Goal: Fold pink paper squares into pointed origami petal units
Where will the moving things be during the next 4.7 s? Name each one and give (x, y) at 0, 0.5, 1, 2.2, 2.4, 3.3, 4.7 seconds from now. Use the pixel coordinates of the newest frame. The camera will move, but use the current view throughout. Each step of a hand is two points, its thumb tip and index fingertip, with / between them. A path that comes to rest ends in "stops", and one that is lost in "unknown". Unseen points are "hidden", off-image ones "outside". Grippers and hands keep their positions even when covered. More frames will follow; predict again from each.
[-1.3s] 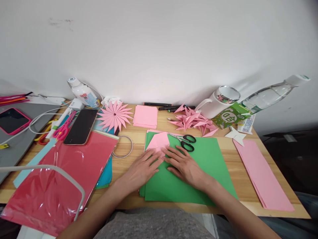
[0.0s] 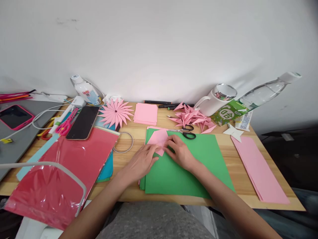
folded pink origami paper square: (158, 141) (158, 141) (159, 142) (156, 159) (157, 157) (158, 152) (159, 152)
left hand: (158, 159)/(162, 149) (156, 157)/(162, 152) (155, 156)/(162, 150) (150, 160)/(157, 156) (150, 159)/(157, 155) (154, 159)/(159, 157) (157, 158)/(160, 156)
right hand: (165, 147)/(164, 148) (162, 159)/(162, 159) (170, 159)/(161, 157) (173, 175)/(161, 166) (172, 171)/(162, 162) (165, 158)/(164, 161) (164, 174)/(157, 160)

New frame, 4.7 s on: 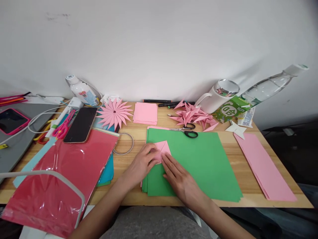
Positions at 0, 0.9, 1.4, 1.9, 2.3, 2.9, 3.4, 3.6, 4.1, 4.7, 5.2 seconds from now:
folded pink origami paper square: (161, 152) (161, 152) (161, 152) (161, 152) (161, 152) (162, 152) (160, 154) (160, 153) (161, 153) (164, 158) (164, 152)
left hand: (159, 159)/(162, 157) (157, 161)/(161, 158) (158, 163)/(162, 157) (160, 158)/(161, 151) (161, 158)/(161, 149) (160, 163)/(167, 162) (157, 173)/(165, 165) (156, 180)/(166, 165) (160, 172)/(167, 162) (157, 168)/(162, 166) (151, 156)/(160, 155)
right hand: (166, 175)/(159, 161) (164, 178)/(157, 164) (166, 177)/(157, 163) (170, 173)/(161, 163) (171, 172)/(162, 163) (180, 166)/(172, 161) (165, 172)/(154, 171) (163, 172)/(151, 169) (171, 170)/(158, 165) (182, 159)/(168, 151) (176, 162)/(167, 158)

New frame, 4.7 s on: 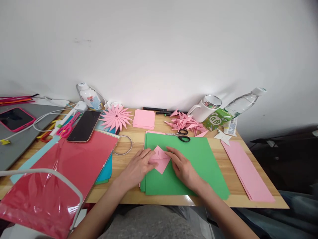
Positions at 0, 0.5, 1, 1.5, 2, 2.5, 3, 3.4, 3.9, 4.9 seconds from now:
left hand: (153, 167)/(158, 167) (148, 157)/(156, 156) (150, 159)/(155, 153) (149, 156)/(148, 139) (152, 160)/(155, 151) (153, 158)/(155, 155) (154, 154)/(153, 154) (155, 156)/(153, 155) stops
right hand: (176, 161)/(164, 153) (170, 163)/(163, 159) (166, 162)/(161, 156) (161, 170)/(157, 163) (162, 165)/(159, 165) (164, 156)/(164, 158) (165, 156)/(163, 157) (165, 155)/(163, 156) (165, 155)/(163, 157) (163, 172)/(155, 158)

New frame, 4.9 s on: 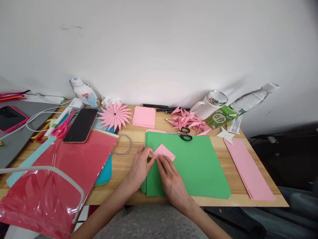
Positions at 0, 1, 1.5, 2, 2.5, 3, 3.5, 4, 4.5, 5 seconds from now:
folded pink origami paper square: (162, 154) (163, 154) (163, 154) (163, 154) (163, 155) (165, 156) (165, 159) (164, 159) (164, 161) (163, 163)
left hand: (154, 156)/(154, 157) (151, 176)/(157, 164) (148, 177)/(156, 165) (151, 173)/(158, 162) (152, 174)/(157, 161) (161, 173)/(159, 161) (157, 167)/(158, 157) (158, 169)/(160, 159) (157, 166)/(160, 159) (157, 166)/(160, 158)
right hand: (164, 173)/(156, 159) (164, 173)/(156, 160) (164, 173)/(156, 160) (163, 172)/(156, 160) (174, 172)/(163, 163) (180, 173)/(168, 169) (170, 156)/(167, 148) (166, 155)/(162, 149) (166, 154)/(161, 152) (165, 161)/(158, 154)

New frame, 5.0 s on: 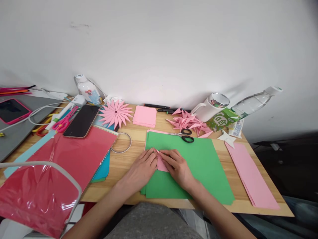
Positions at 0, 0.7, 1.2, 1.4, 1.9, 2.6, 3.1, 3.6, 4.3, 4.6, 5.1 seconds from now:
left hand: (155, 165)/(159, 158) (156, 167)/(159, 158) (156, 167)/(159, 158) (156, 167)/(158, 158) (155, 168)/(159, 159) (154, 167)/(158, 158) (152, 168)/(158, 158) (160, 170)/(162, 157) (163, 175)/(162, 158) stops
right hand: (164, 160)/(156, 153) (166, 166)/(159, 159) (167, 166)/(159, 160) (167, 166)/(159, 161) (167, 165)/(161, 165) (167, 166)/(164, 168) (166, 166)/(164, 168) (171, 163)/(167, 157) (171, 165)/(166, 165) (171, 166)/(166, 165) (177, 159)/(168, 160)

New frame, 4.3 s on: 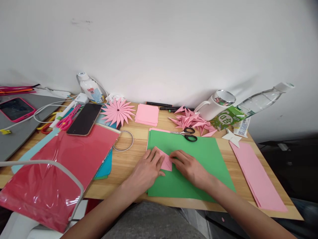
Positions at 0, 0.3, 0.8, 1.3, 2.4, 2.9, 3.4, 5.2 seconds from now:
folded pink origami paper square: (164, 161) (165, 161) (165, 161) (165, 160) (165, 160) (165, 160) (165, 161) (159, 145)
left hand: (165, 174)/(164, 157) (164, 174)/(164, 157) (165, 173)/(165, 157) (165, 174)/(167, 159) (165, 175)/(167, 160) (165, 174)/(167, 160) (165, 174)/(167, 161) (150, 134)/(150, 133)
right hand: (174, 164)/(168, 163) (173, 164)/(168, 164) (180, 158)/(170, 159) (177, 159)/(169, 161) (161, 148)/(163, 151) (176, 158)/(176, 161) (162, 149)/(163, 152) (153, 148)/(157, 145)

